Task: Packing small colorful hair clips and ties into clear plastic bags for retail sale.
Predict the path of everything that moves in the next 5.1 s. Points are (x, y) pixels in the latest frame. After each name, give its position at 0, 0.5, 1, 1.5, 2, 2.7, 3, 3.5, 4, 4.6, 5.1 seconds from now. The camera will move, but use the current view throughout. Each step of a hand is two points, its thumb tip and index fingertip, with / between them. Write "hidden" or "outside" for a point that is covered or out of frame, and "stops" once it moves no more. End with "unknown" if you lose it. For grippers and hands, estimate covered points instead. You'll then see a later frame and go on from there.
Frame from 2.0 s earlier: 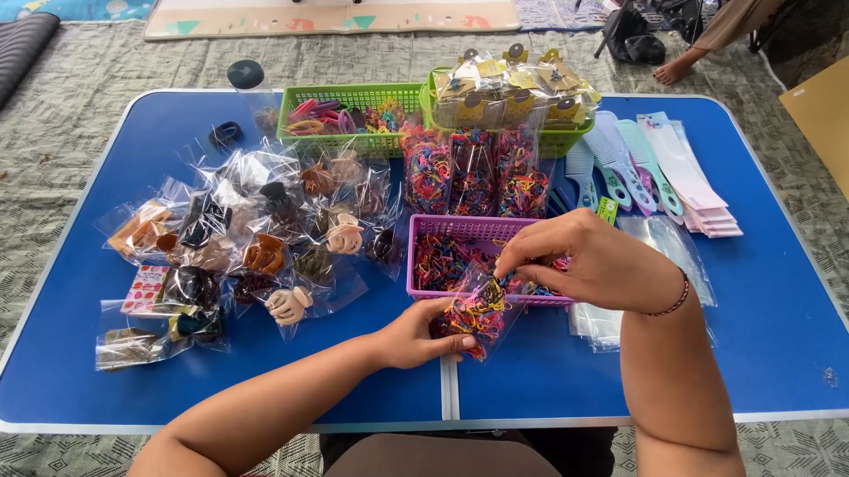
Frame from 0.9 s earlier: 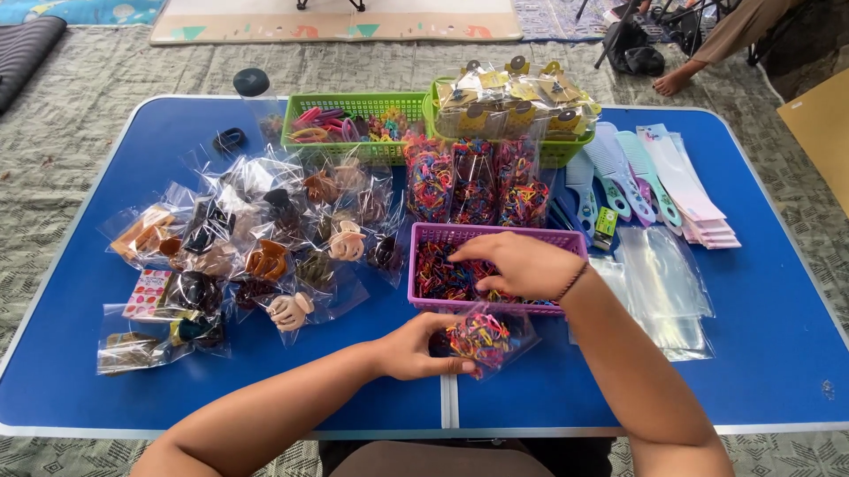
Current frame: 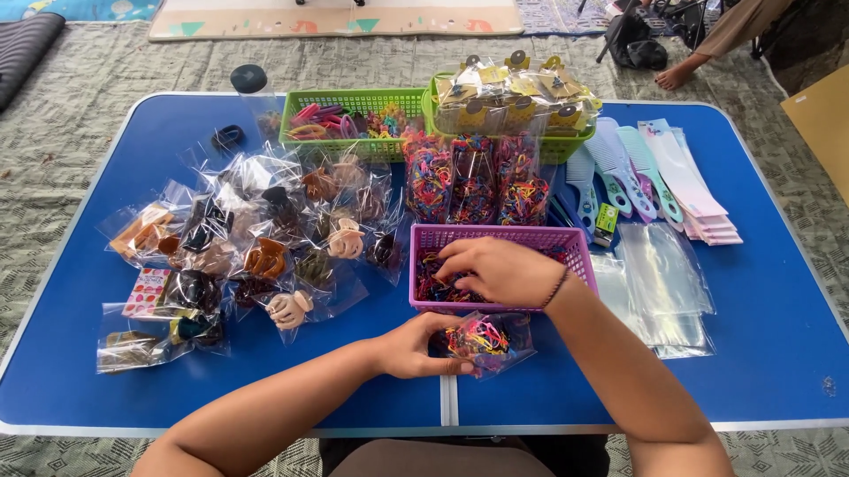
clear plastic bag of colorful hair ties: (483, 342) (480, 337) (482, 341) (480, 332) (477, 318) (477, 316) (478, 315) (487, 327) (478, 331) (506, 359) (482, 360)
clump of colorful small hair ties: hidden hidden hidden (507, 263) (511, 262) (497, 275) (485, 290) hidden hidden hidden hidden
left hand: (477, 370)/(483, 354) (479, 361)/(489, 344) (480, 366)/(486, 355) (475, 359)/(488, 340) (474, 347)/(484, 330) (475, 349)/(485, 322) (478, 347)/(491, 321) (477, 346)/(482, 327) (479, 363)/(484, 325) (475, 378)/(493, 332) (476, 376)/(491, 338)
right hand: (456, 281)/(442, 282) (493, 278)/(486, 288) (492, 298)/(488, 267) (515, 259)/(492, 252) (532, 250)/(510, 246) (514, 270)/(488, 262) (508, 272)/(479, 279) (522, 276)/(489, 272) (514, 345)/(500, 338) (531, 359)/(519, 355) (500, 369)/(493, 368)

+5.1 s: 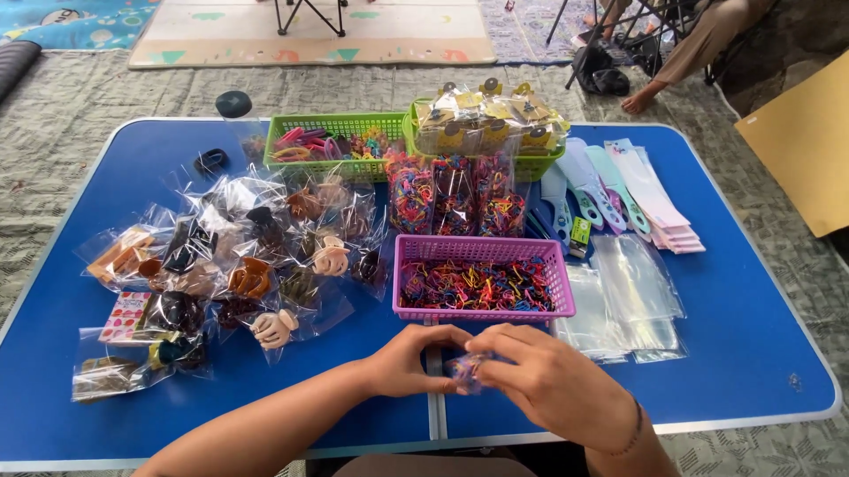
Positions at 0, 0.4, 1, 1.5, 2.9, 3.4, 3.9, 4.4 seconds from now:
clear plastic bag of colorful hair ties: (468, 371) (460, 353) (461, 338) (467, 327) (473, 335) stops
left hand: (463, 388)/(476, 350) (463, 374)/(467, 346) (459, 364)/(466, 337) (461, 349)/(468, 328) (462, 351)/(468, 336) stops
right hand: (485, 379)/(479, 378) (493, 355)/(498, 357) (497, 339)/(497, 336) (530, 291)/(516, 286) (521, 298)/(504, 302) stops

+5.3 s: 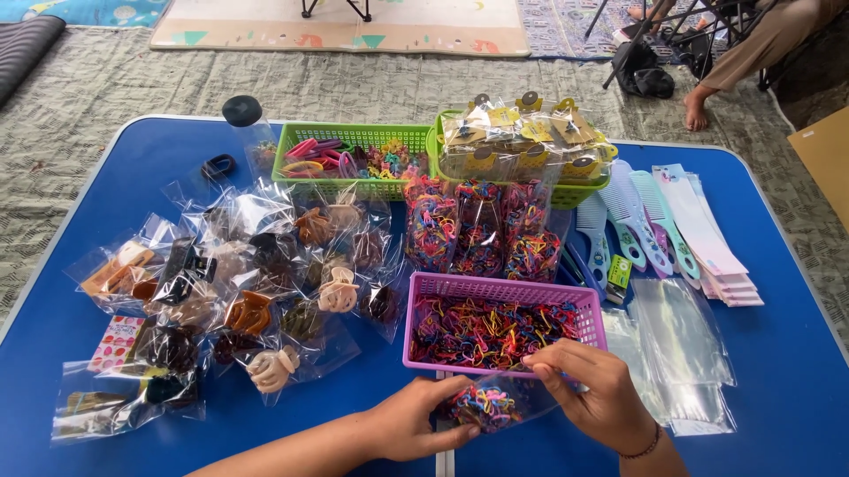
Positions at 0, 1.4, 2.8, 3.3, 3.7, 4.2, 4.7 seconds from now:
clear plastic bag of colorful hair ties: (488, 405) (484, 422) (478, 409) (478, 410) (478, 423) (477, 406) (477, 406)
left hand: (478, 433)/(482, 409) (482, 469)/(496, 410) (474, 452)/(484, 417) (474, 452)/(489, 412) (474, 461)/(482, 428) (472, 448)/(486, 406) (473, 450)/(485, 412)
right hand: (538, 370)/(526, 363) (501, 350)/(504, 352) (596, 341)/(538, 349) (575, 394)/(512, 399) (537, 363)/(506, 367) (569, 354)/(513, 338) (608, 353)/(528, 336)

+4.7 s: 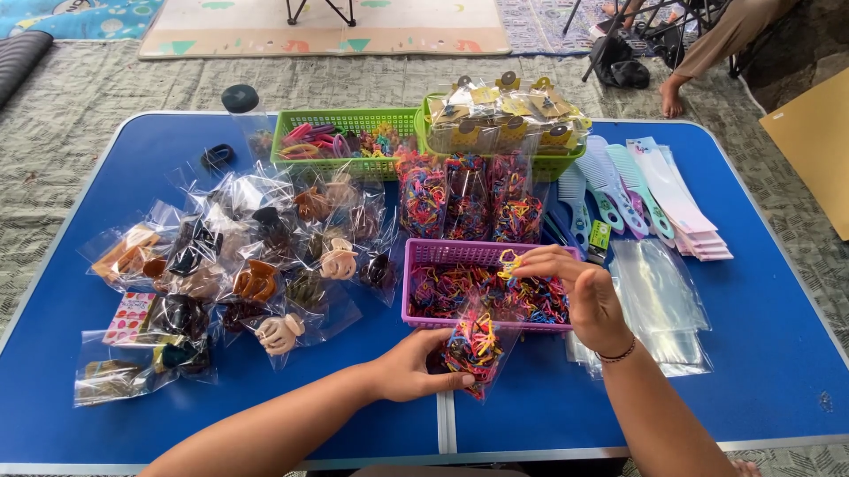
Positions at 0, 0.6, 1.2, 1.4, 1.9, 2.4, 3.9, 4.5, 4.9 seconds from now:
right hand: (585, 274)/(517, 277) (539, 277)/(506, 272) (539, 263)/(530, 255) (523, 269)/(517, 266) (509, 292)/(503, 290) (504, 301)/(496, 312) (510, 299)/(505, 322) (563, 306)/(500, 317) (548, 278)/(505, 282)

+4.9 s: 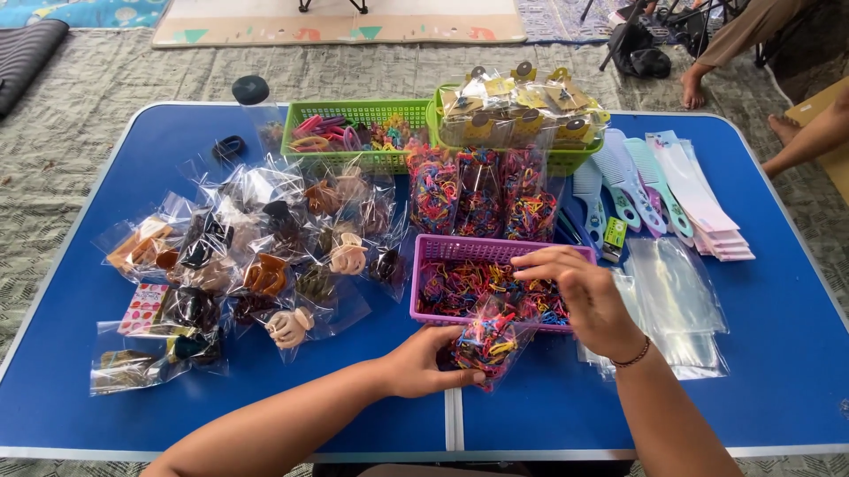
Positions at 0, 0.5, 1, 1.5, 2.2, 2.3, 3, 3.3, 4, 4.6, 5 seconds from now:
right hand: (562, 277)/(517, 280) (545, 287)/(513, 280) (583, 305)/(516, 313) (518, 309)/(515, 330) (609, 295)/(527, 295) (597, 300)/(521, 304) (529, 285)/(522, 322) (561, 269)/(519, 291) (600, 297)/(529, 305) (517, 289)/(512, 291) (523, 284)/(519, 287)

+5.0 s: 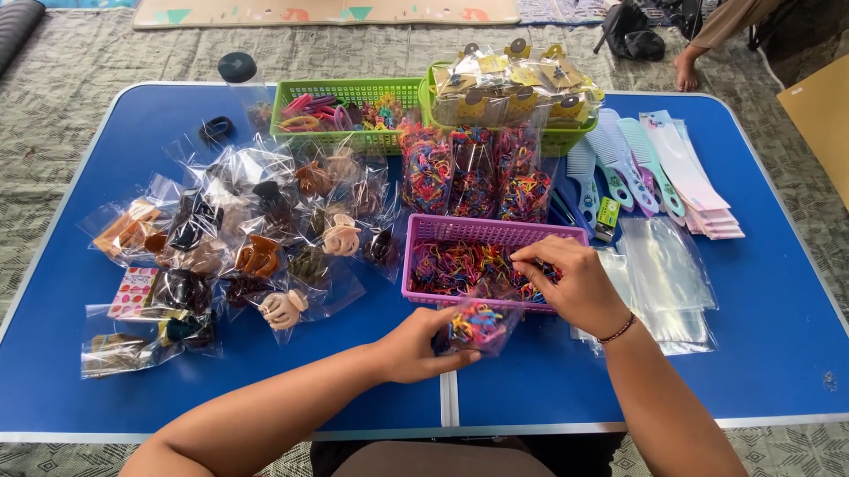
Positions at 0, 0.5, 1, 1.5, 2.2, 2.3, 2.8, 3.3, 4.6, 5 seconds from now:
clear plastic bag of colorful hair ties: (479, 327) (478, 327) (476, 326) (477, 326) (475, 330) (475, 329) (478, 330) (478, 327) (530, 185) (494, 192)
left hand: (481, 356)/(482, 337) (479, 353)/(484, 334) (478, 354)/(486, 331) (477, 356)/(489, 328) (476, 361)/(488, 337) (476, 361)/(489, 337) (476, 362)/(486, 340) (478, 358)/(487, 336) (481, 143)/(483, 131) (473, 139)/(478, 137)
right hand: (516, 262)/(511, 265) (526, 251)/(517, 237) (523, 267)/(518, 285) (578, 293)/(502, 293) (527, 283)/(500, 280) (533, 281)/(501, 276) (604, 287)/(511, 297) (512, 314)/(510, 312) (560, 150)/(559, 150) (515, 175)/(513, 173)

